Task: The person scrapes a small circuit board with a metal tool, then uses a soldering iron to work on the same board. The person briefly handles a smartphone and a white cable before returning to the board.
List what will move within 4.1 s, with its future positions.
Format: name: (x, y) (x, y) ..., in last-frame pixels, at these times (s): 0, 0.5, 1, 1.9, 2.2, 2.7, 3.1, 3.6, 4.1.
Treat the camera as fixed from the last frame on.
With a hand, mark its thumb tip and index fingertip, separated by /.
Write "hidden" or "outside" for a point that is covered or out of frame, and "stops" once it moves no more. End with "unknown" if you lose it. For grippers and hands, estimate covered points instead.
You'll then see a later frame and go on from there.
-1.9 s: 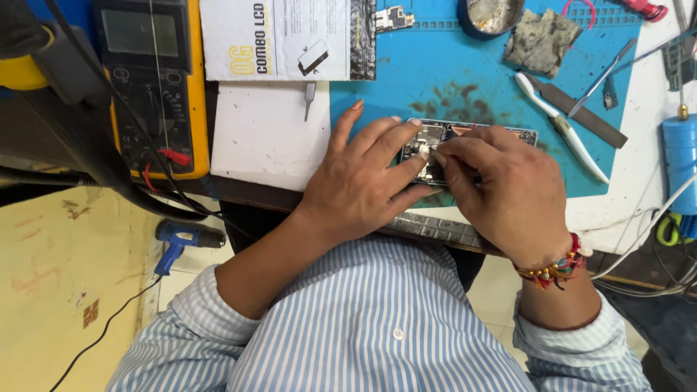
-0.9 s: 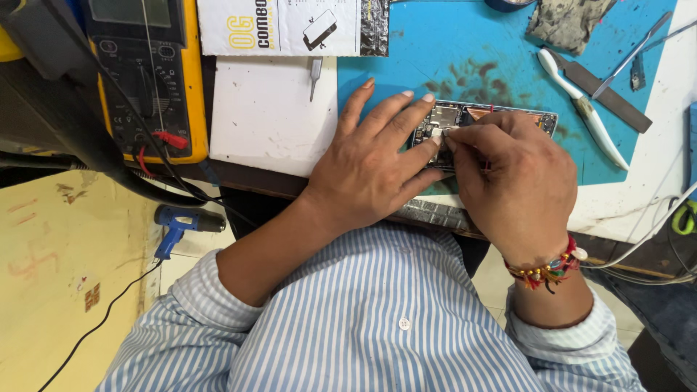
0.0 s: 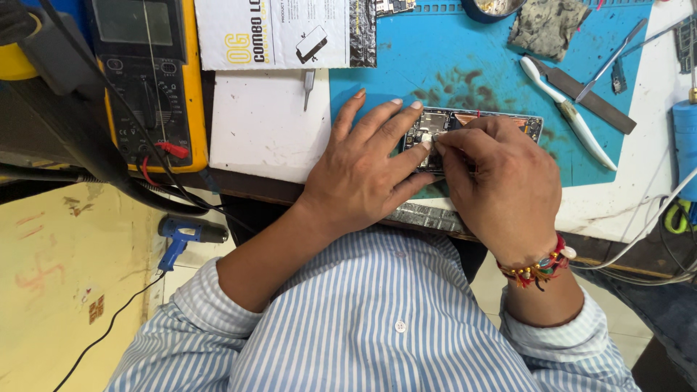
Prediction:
opened smartphone: (468, 126) (471, 143) (464, 149) (450, 180) (531, 207) hidden hidden hidden hidden
white combo LCD packet: (285, 34) (285, 34) (285, 34) (416, 229) (482, 219) hidden hidden hidden hidden
left hand: (430, 180)/(421, 145) (430, 179)/(422, 146) (413, 151)/(406, 81) (423, 185)/(427, 154) (448, 246)/(456, 189) (466, 287)/(482, 251) (460, 284)/(478, 240) (457, 250)/(470, 223) (459, 252)/(468, 228)
right hand: (445, 153)/(446, 141) (520, 104)/(525, 87) (468, 190)/(493, 134) (445, 223)/(501, 185) (548, 242)/(558, 198) (671, 133)/outside (668, 77)/outside outside outside

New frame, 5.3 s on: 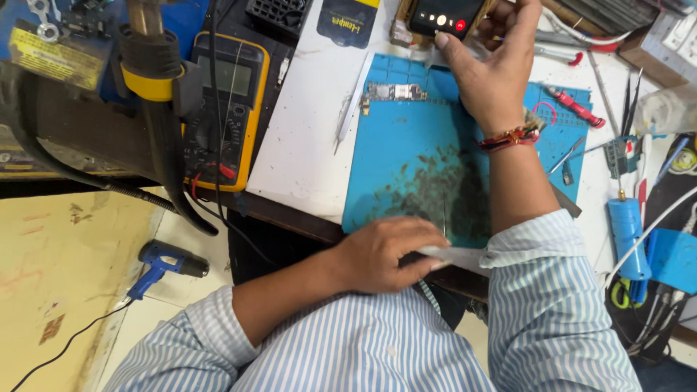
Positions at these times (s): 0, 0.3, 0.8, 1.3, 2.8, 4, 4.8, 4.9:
small circuit board: (394, 93) (394, 93) (394, 93) (394, 93) (394, 93) (404, 95) (451, 181) (449, 179)
thin metal scraper tool: (566, 156) (566, 156) (566, 156) (566, 156) (566, 156) (566, 156) (546, 169) (545, 161)
white toothbrush: hidden hidden hidden hidden (497, 154) (542, 133) stops
left hand: (434, 265)/(444, 243) (426, 245)/(434, 228) (427, 249)/(433, 235) (427, 254)/(433, 240) (423, 231)/(428, 218) (382, 115)/(381, 107) (419, 204)/(423, 171) (417, 202)/(422, 170)
right hand: (445, 40)/outside (441, 37)/outside (460, 33)/outside unknown

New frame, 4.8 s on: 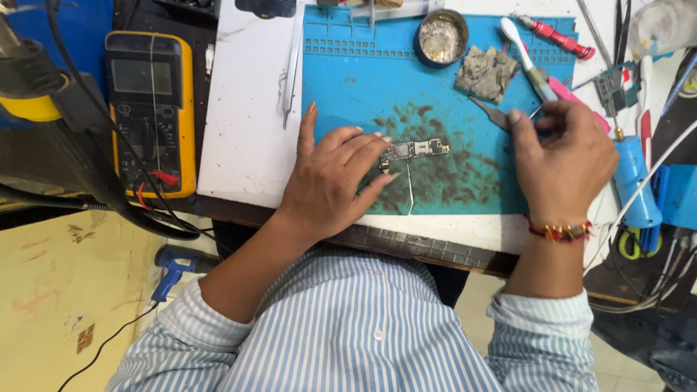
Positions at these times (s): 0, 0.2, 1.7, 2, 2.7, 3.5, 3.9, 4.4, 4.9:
small circuit board: (415, 149) (413, 147) (410, 156) (405, 162) (398, 150) stops
thin metal scraper tool: (536, 111) (537, 101) (545, 117) (571, 134) (441, 137) (435, 138) stops
left hand: (387, 179)/(384, 142) (384, 177)/(384, 141) (371, 177)/(384, 149) (368, 180)/(383, 149) (376, 174)/(375, 161) stops
right hand: (527, 118)/(548, 115) (532, 118)/(553, 109) (554, 130)/(563, 126) (575, 152)/(566, 137) (429, 140)/(432, 138) (423, 142)/(427, 139) stops

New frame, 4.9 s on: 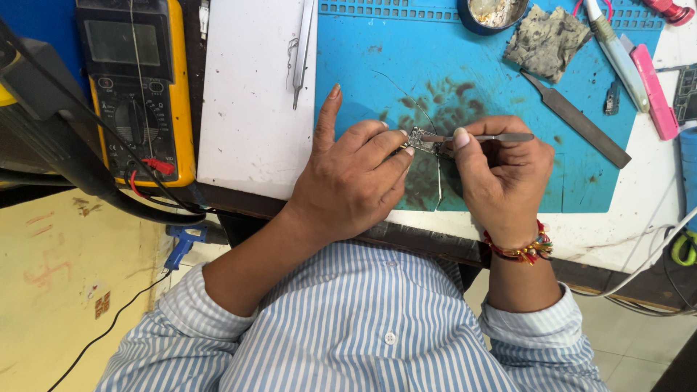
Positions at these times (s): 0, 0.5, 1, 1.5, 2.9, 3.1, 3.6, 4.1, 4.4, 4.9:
thin metal scraper tool: (481, 137) (482, 134) (483, 136) (531, 135) (557, 23) (579, 18) (567, 33) (579, 24) (545, 109) (480, 165)
left hand: (406, 166)/(405, 154) (405, 166)/(405, 153) (406, 167)/(405, 153) (406, 168)/(405, 154) (415, 180)/(400, 164) (414, 179)/(400, 163) (415, 177)/(401, 161) (413, 177)/(401, 159) (411, 173)/(404, 150) (412, 169)/(406, 153)
right hand: (465, 130)/(466, 133) (463, 130)/(466, 132) (466, 130)/(467, 132) (508, 125)/(512, 125) (524, 15)/(532, 11) (566, 11)/(561, 10) (543, 24)/(554, 15) (583, 18)/(573, 20) (525, 108)/(528, 103) (463, 160)/(469, 155)

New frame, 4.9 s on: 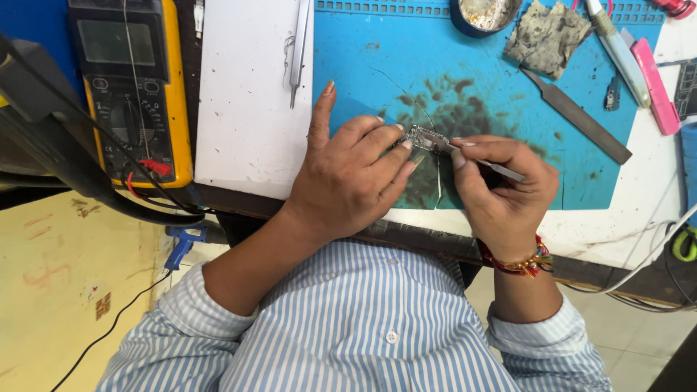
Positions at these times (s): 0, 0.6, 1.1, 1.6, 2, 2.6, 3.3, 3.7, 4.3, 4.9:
thin metal scraper tool: (479, 159) (474, 158) (474, 157) (474, 158) (475, 159) (477, 160) (480, 163) (478, 173) (476, 169) (472, 167)

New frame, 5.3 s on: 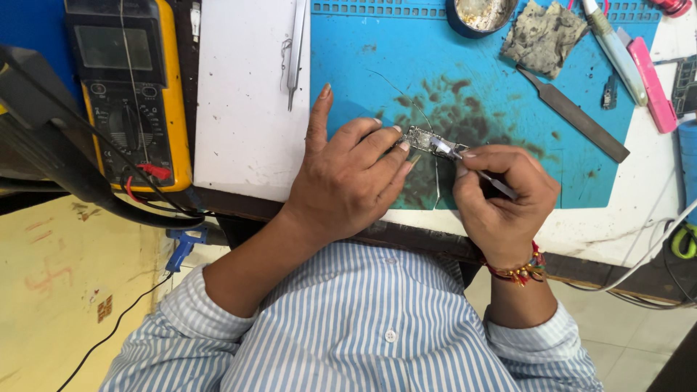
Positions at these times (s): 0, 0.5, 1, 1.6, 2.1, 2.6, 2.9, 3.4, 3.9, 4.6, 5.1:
small circuit board: (435, 143) (436, 142) (436, 142) (435, 143) (435, 142) (436, 142) (435, 142) (433, 147) (419, 151) (416, 139) (416, 138)
thin metal scraper tool: (475, 169) (475, 175) (474, 174) (466, 169) (466, 167) (465, 169) (466, 170) (482, 154) (485, 150) (452, 156) (450, 155)
left hand: (410, 164)/(403, 150) (409, 164)/(402, 148) (409, 163)/(401, 150) (409, 163)/(401, 150) (409, 164)/(402, 148) (410, 164)/(403, 148) (409, 164)/(402, 148) (399, 159)/(416, 129) (401, 161)/(409, 124) (401, 181)/(403, 155) (401, 180)/(403, 154)
right hand: (469, 164)/(470, 163) (470, 168)/(472, 167) (467, 168)/(470, 167) (460, 168)/(461, 160) (458, 164)/(461, 158) (457, 166)/(460, 161) (460, 167)/(460, 162) (480, 158)/(491, 149) (487, 158)/(484, 151) (448, 157)/(453, 151) (446, 156)/(447, 152)

